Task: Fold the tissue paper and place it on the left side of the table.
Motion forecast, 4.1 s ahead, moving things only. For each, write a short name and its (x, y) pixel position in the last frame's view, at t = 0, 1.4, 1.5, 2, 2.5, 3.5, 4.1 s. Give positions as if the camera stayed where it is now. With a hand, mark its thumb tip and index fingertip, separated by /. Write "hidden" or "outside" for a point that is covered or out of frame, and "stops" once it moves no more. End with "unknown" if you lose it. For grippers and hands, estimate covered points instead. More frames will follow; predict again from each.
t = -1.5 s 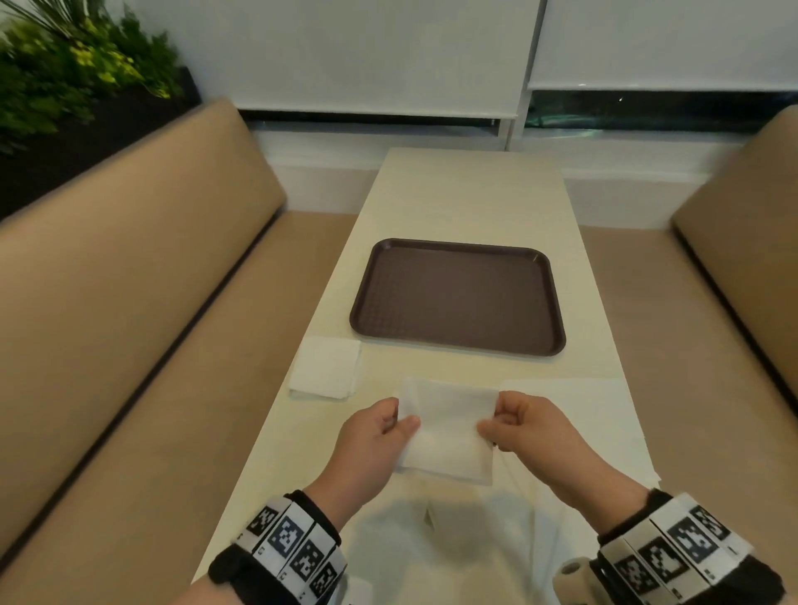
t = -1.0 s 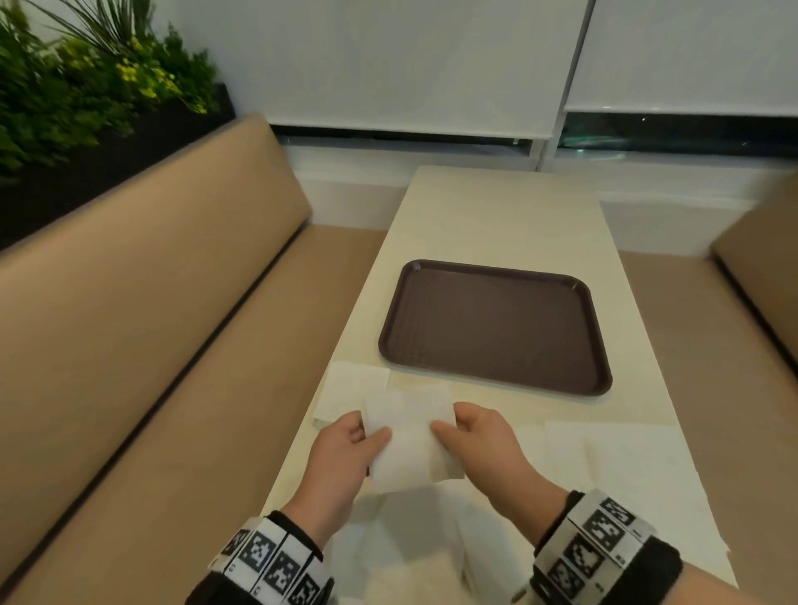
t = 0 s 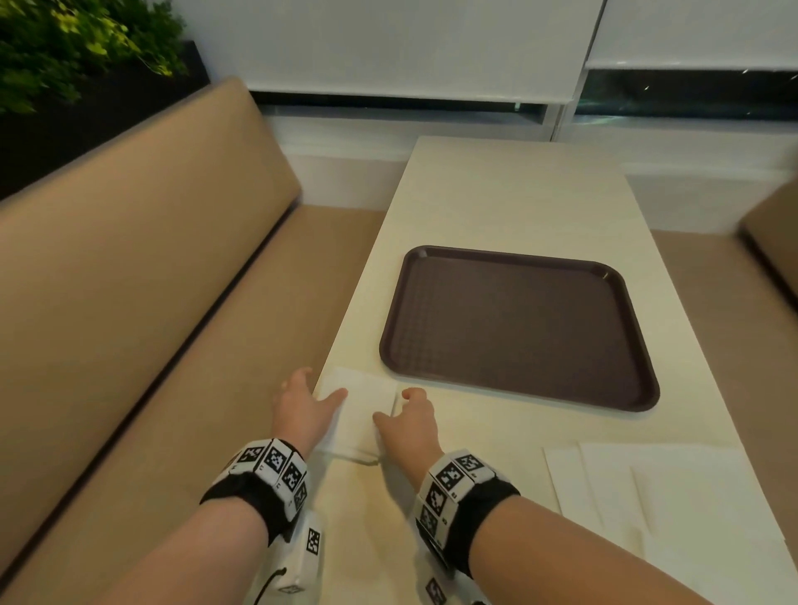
white tissue paper: hidden hidden hidden hidden (480, 532) (665, 547) outside
left hand: (341, 389)/(309, 371) (302, 411)/(325, 415) (303, 413)/(326, 415) (413, 473)/(403, 456) (442, 540)/(447, 469) (627, 582)/(647, 568) (646, 597)/outside
right hand: (378, 413)/(401, 392) (350, 376)/(363, 371) (349, 374)/(365, 375) (456, 361)/(450, 354) outside/(622, 587) (770, 592)/(726, 549) outside

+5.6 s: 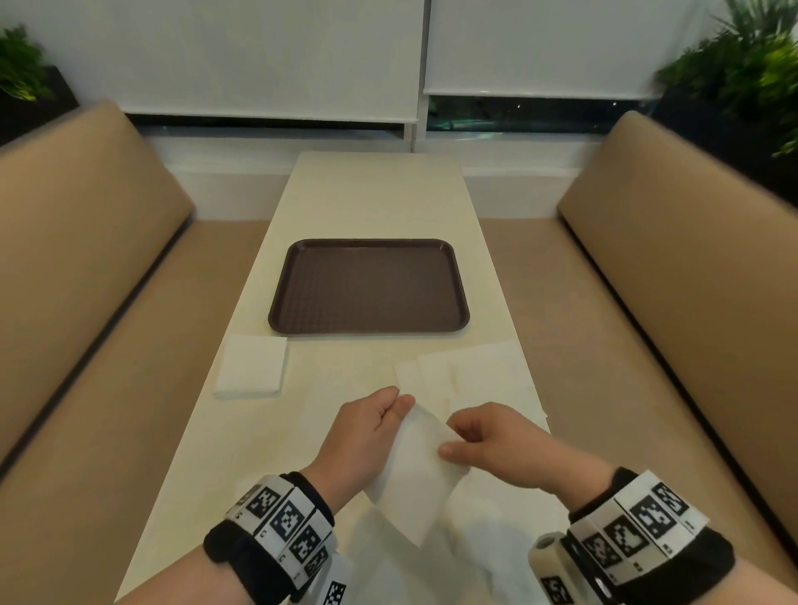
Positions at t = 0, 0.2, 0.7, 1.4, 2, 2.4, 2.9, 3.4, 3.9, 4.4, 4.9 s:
white tissue paper: (415, 474) (422, 457) (289, 362) (255, 364) stops
white tissue paper: (398, 459) (398, 459) (398, 459) (398, 459) (398, 459) (398, 459) (398, 459) (398, 459) (407, 458) (413, 455) (404, 419)
left hand: (407, 394)/(385, 425) (400, 408)/(385, 430) (252, 353)/(258, 360) (224, 359)/(223, 361) (227, 367)/(221, 370) (226, 365)/(221, 369) (228, 362)/(222, 367) (231, 358)/(217, 370) (396, 453)/(385, 422) (373, 425)/(375, 434) (361, 417)/(365, 436)
right hand: (439, 444)/(457, 458) (452, 430)/(464, 451) (454, 419)/(439, 433) (454, 472)/(445, 481) (455, 478)/(448, 486) (463, 488)/(456, 496) (464, 496)/(456, 503) (457, 499)/(451, 508) (430, 478)/(430, 479) (446, 488)/(444, 493) (415, 408)/(406, 412)

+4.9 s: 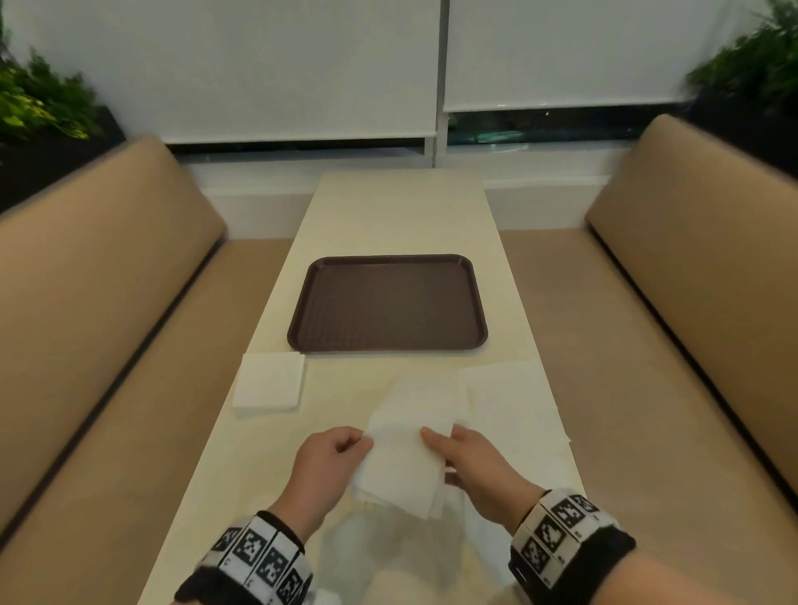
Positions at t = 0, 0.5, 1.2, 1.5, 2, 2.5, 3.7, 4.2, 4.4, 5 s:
white tissue paper: (409, 443) (416, 466) (456, 416) (448, 402) (409, 449) (418, 435) (394, 487) (410, 496) (397, 512) (368, 428)
left hand: (368, 439)/(371, 458) (398, 441)/(380, 468) (430, 387)/(449, 402) (420, 398)/(431, 390) (389, 405)/(402, 386) (397, 404)/(428, 412) (389, 408)/(390, 438) (407, 431)/(412, 458) (412, 438)/(415, 455) (348, 397)/(332, 418)
right hand: (422, 431)/(414, 435) (452, 420)/(470, 444) (480, 390)/(478, 418) (478, 383)/(459, 392) (468, 414)/(431, 415) (490, 409)/(445, 404) (409, 429)/(435, 459) (414, 441)/(423, 456) (411, 449)/(435, 477) (427, 389)/(424, 408)

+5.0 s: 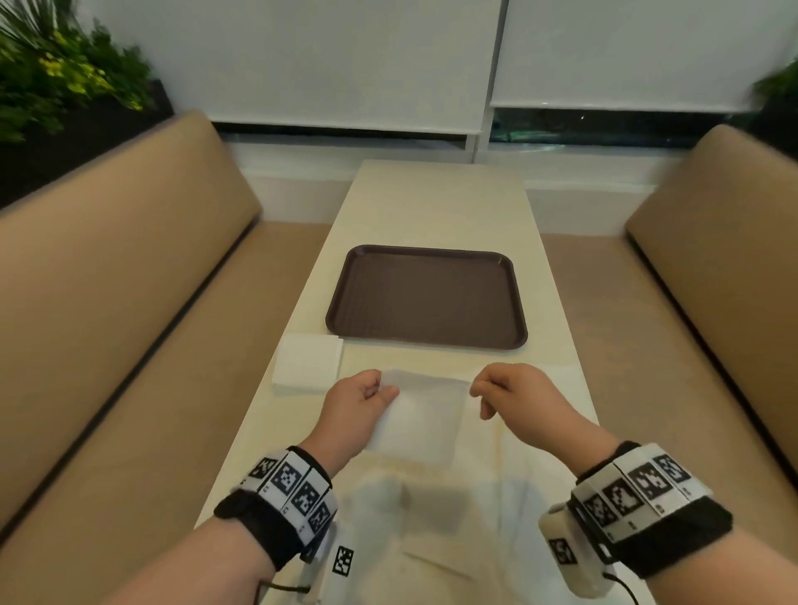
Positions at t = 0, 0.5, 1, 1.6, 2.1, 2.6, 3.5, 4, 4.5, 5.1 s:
white tissue paper: (420, 417) (305, 356) (309, 359) (315, 358) (307, 361) stops
white tissue paper: hidden (449, 476) (449, 476) (453, 493) (456, 492) (446, 408) (456, 426) (443, 432) (433, 473) (428, 443)
left hand: (398, 385)/(378, 404) (278, 341)/(278, 335) (286, 347)/(281, 345) (311, 341)/(302, 333) (443, 454)/(429, 424) (429, 387)/(433, 376) (435, 390)/(440, 382) (427, 375)/(428, 397) (437, 420)/(436, 434) (401, 424)/(396, 441)
right hand: (480, 384)/(476, 403) (508, 467)/(499, 483) (497, 491)/(492, 505) (477, 478)/(501, 483) (483, 479)/(499, 487) (470, 425)/(470, 421) (500, 407)/(491, 412) (510, 421)/(477, 421) (434, 422)/(454, 441) (450, 417)/(442, 430)

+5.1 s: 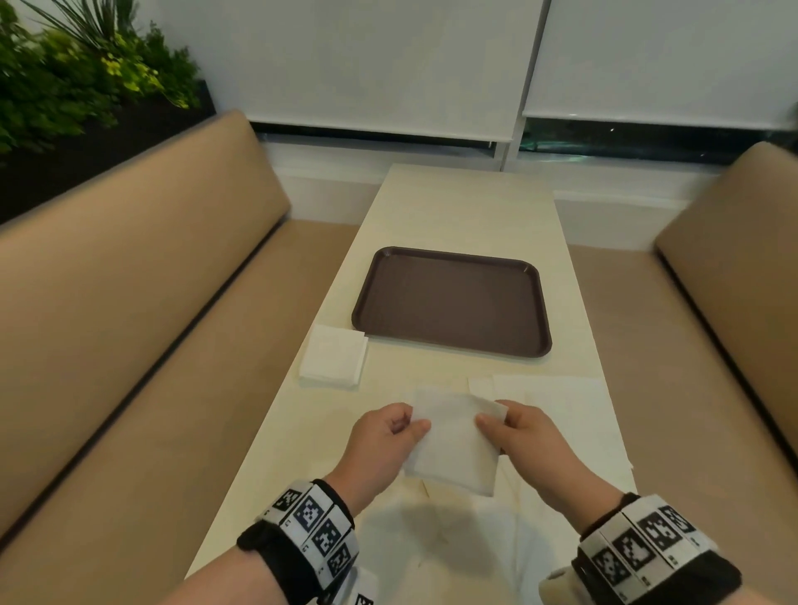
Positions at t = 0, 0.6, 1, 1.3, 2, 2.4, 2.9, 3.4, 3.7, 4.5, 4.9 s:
white tissue paper: (454, 440) (336, 344) (336, 354) stops
white tissue paper: (392, 430) (392, 430) (392, 430) (392, 430) (392, 430) (397, 404) (488, 424) (512, 437) (513, 440) (503, 460) (480, 459)
left hand: (427, 420)/(423, 437) (313, 335)/(313, 342) (315, 341)/(309, 342) (314, 346)/(306, 346) (391, 438)/(378, 403) (405, 398)/(401, 394) (464, 391)/(475, 386) (486, 412)/(502, 396) (490, 410)/(509, 407) (497, 405)/(500, 427) (476, 399)/(481, 416)
right hand: (477, 417)/(468, 429) (501, 466)/(489, 473) (493, 460)/(483, 467) (488, 456)/(477, 462) (493, 471)/(483, 480) (506, 468)/(504, 467) (511, 400)/(494, 388) (557, 421)/(530, 416) (571, 427)/(532, 426) (507, 413)/(533, 443) (500, 419)/(512, 447)

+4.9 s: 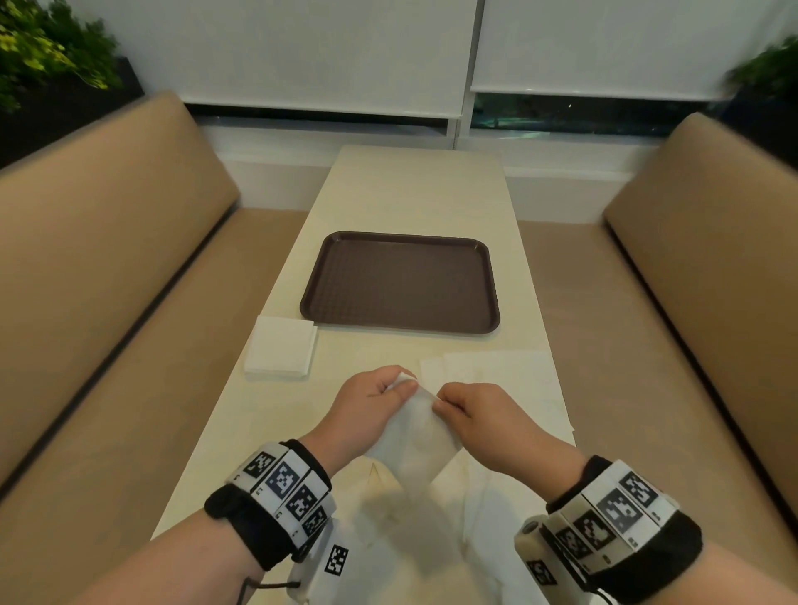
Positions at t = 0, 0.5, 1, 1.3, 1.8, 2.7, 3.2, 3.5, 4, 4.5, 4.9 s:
white tissue paper: (414, 439) (401, 436) (281, 339) (285, 345) stops
white tissue paper: (412, 458) (412, 458) (412, 458) (412, 458) (412, 458) (409, 460) (395, 430) (381, 422) (422, 407) (436, 391) (434, 395)
left hand: (411, 380)/(417, 397) (386, 388)/(386, 400) (253, 318)/(257, 314) (253, 330)/(256, 328) (259, 324)/(244, 322) (407, 447)/(399, 420) (367, 423)/(354, 426) (370, 393)/(366, 401) (401, 401)/(410, 398) (405, 379)/(412, 388) (400, 384)/(408, 394)
right hand: (435, 398)/(446, 424) (433, 402)/(436, 420) (470, 432)/(466, 448) (467, 457)/(460, 470) (434, 437)/(421, 445) (413, 452)/(430, 428) (475, 475)/(484, 463) (441, 416)/(442, 447) (440, 384)/(428, 375) (460, 375)/(474, 391) (467, 381)/(450, 391)

